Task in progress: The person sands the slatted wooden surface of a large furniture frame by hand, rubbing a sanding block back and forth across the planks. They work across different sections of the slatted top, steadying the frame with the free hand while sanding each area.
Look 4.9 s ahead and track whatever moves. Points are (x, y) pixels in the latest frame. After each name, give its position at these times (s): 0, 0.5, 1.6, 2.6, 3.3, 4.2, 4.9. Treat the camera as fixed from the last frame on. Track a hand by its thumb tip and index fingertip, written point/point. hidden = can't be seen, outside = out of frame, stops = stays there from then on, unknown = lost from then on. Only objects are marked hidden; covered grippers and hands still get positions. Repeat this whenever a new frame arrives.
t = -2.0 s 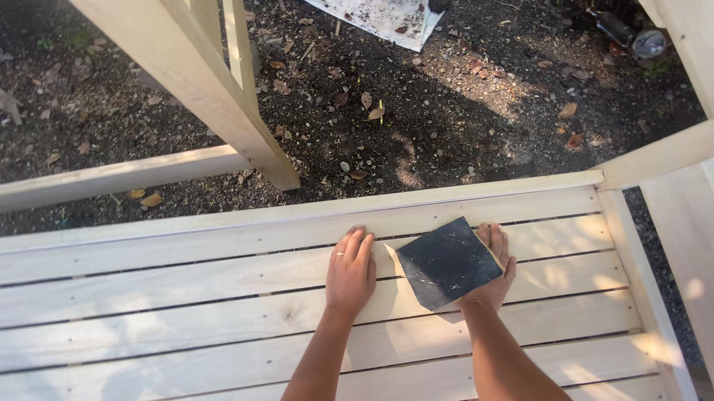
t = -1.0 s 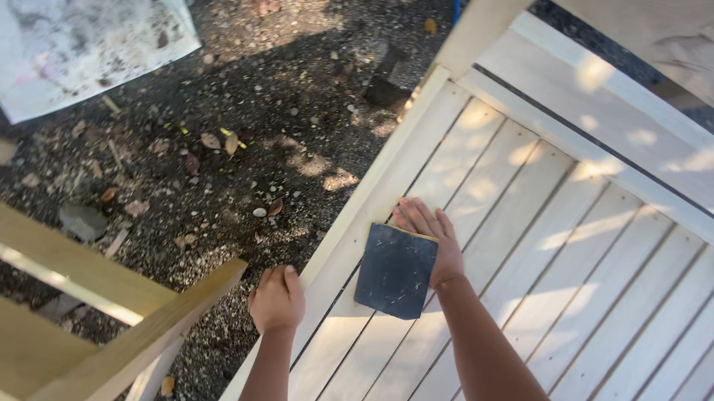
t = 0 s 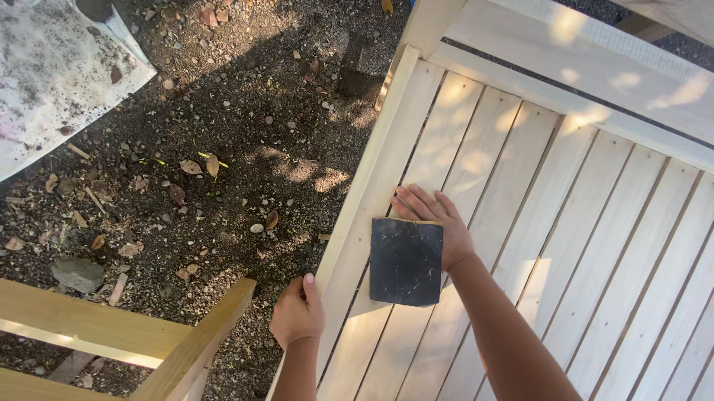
black sandpaper pad: (406, 262) (401, 252) (442, 104) (362, 340) (376, 293) (356, 371) (366, 360)
left hand: (308, 276)/(308, 290) (305, 249)/(302, 263) (311, 249)/(311, 270) (312, 246)/(312, 261) (311, 247)/(309, 254) (314, 247)/(316, 265) (316, 246)/(316, 264)
right hand: (406, 236)/(396, 200) (456, 235)/(423, 224) (388, 108)/(410, 63) (322, 349)/(315, 332) (342, 322)/(337, 275) (330, 353)/(312, 340) (342, 376)/(315, 359)

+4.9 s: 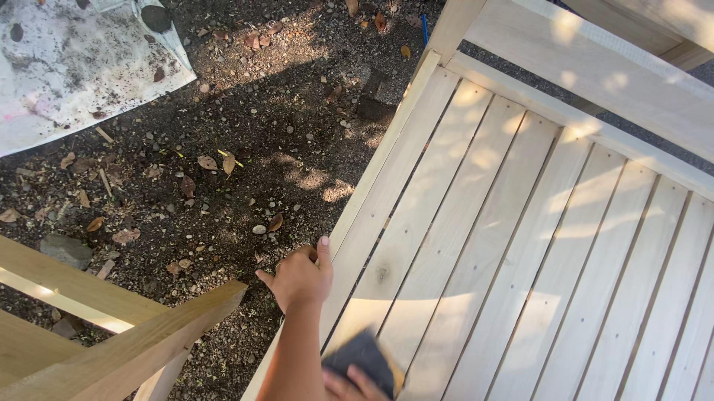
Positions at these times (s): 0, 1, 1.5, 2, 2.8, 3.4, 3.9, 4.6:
black sandpaper pad: (360, 369) (492, 281) (524, 302) (567, 211) (551, 400) (616, 242) (578, 316) (572, 334)
left hand: (323, 239)/(318, 263) (319, 242)/(315, 264) (311, 242)/(303, 256) (317, 262)/(290, 237) (468, 334)/(463, 298) (459, 328)/(456, 296) (458, 333)/(454, 299) (455, 332)/(451, 299)
right hand: (332, 386)/(306, 359) (446, 285)/(460, 242) (473, 302)/(494, 260) (520, 194)/(548, 164) (502, 396)/(524, 363) (568, 228)/(592, 202) (529, 308)/(551, 278) (526, 329)/(542, 295)

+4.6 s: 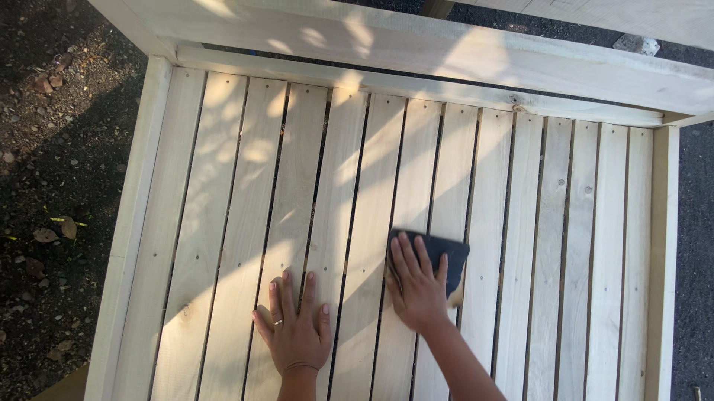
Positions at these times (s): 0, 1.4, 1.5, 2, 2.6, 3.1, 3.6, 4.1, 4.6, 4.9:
black sandpaper pad: (428, 266) (454, 328) (453, 334) (471, 181) (469, 201) outside (509, 155) (454, 323) (464, 246) (452, 348)
left hand: (323, 306)/(310, 276) (320, 298)/(308, 269) (345, 273)/(337, 239) (368, 249)/(356, 215) stops
right hand: (390, 277)/(395, 239) (410, 326)/(427, 291) (410, 333)/(428, 299) (429, 177)/(449, 143) (425, 202)/(444, 169) (423, 392)/(439, 364) (462, 148)/(483, 118) (411, 330)/(426, 293) (421, 251)/(437, 217) (408, 355)/(423, 318)

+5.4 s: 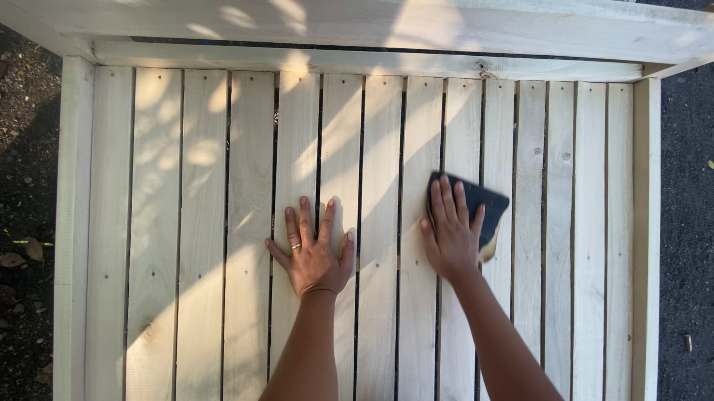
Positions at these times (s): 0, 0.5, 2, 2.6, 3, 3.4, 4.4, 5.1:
black sandpaper pad: (467, 209) (490, 161) (440, 176) (361, 141) (195, 179) outside outside outside
left hand: (347, 236)/(331, 202) (345, 238)/(328, 205) (362, 231)/(346, 197) (199, 286)/(159, 268) outside outside outside outside
right hand: (425, 222)/(437, 188) (445, 164)/(463, 129) (402, 196)/(407, 156) (319, 136)/(328, 96) (159, 206)/(156, 156) outside outside outside

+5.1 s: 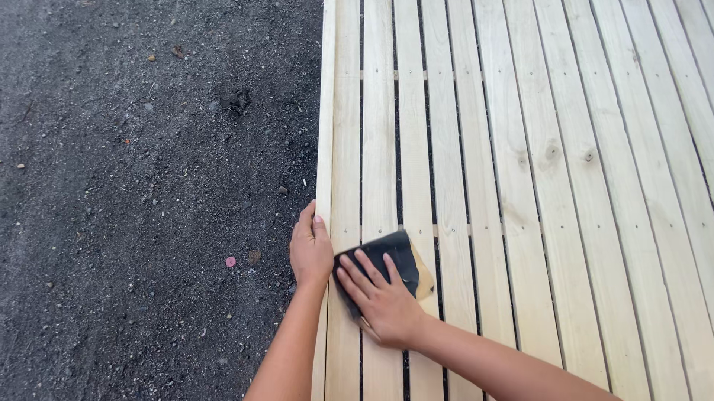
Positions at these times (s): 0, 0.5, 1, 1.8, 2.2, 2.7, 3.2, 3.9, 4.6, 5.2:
black sandpaper pad: (378, 272) (383, 236) (404, 229) (449, 164) (448, 325) (449, 200) (444, 233) (457, 338) (521, 374) (508, 198)
left hand: (317, 217)/(314, 202) (319, 217)/(314, 200) (321, 222)/(313, 204) (317, 220)/(311, 207) (373, 247)/(374, 225) (376, 255)/(375, 247) (374, 258)/(366, 227) (369, 254)/(353, 221) (369, 251)/(354, 218) (357, 253)/(343, 220)
right hand: (356, 317)/(338, 269) (372, 275)/(356, 229) (404, 271)/(377, 242) (414, 167)/(422, 137) (422, 350)/(411, 310) (419, 214)/(421, 174) (398, 256)/(408, 214) (421, 373)/(413, 331) outside/(476, 394) (477, 214)/(473, 184)

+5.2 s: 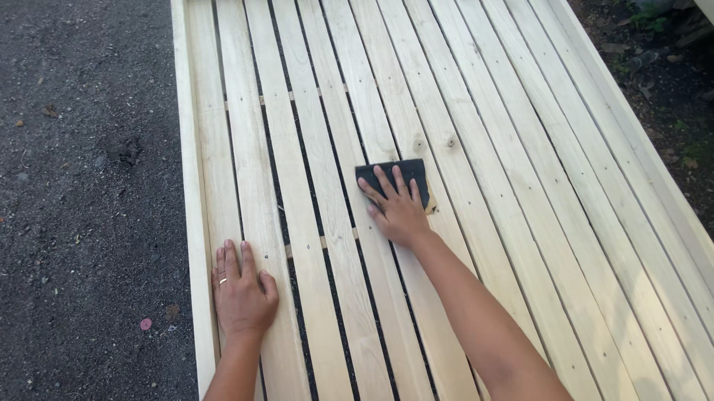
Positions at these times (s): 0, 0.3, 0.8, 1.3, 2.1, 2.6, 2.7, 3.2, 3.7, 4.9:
black sandpaper pad: (394, 188) (517, 394) (425, 169) outside outside (466, 168) (470, 176) outside (496, 205) outside
left hand: (261, 274)/(240, 244) (313, 252)/(294, 221) (380, 251)/(366, 221) (385, 249)/(364, 221) (385, 250)/(365, 222) (379, 259)/(358, 232) (379, 257)/(359, 229) (384, 251)/(355, 224) (378, 256)/(349, 226) (398, 256)/(363, 223)
right hand: (370, 209)/(361, 182) outside/(464, 389) (390, 178)/(391, 150) outside outside (433, 179)/(433, 152) (440, 191)/(439, 164) outside (463, 218)/(460, 190) outside

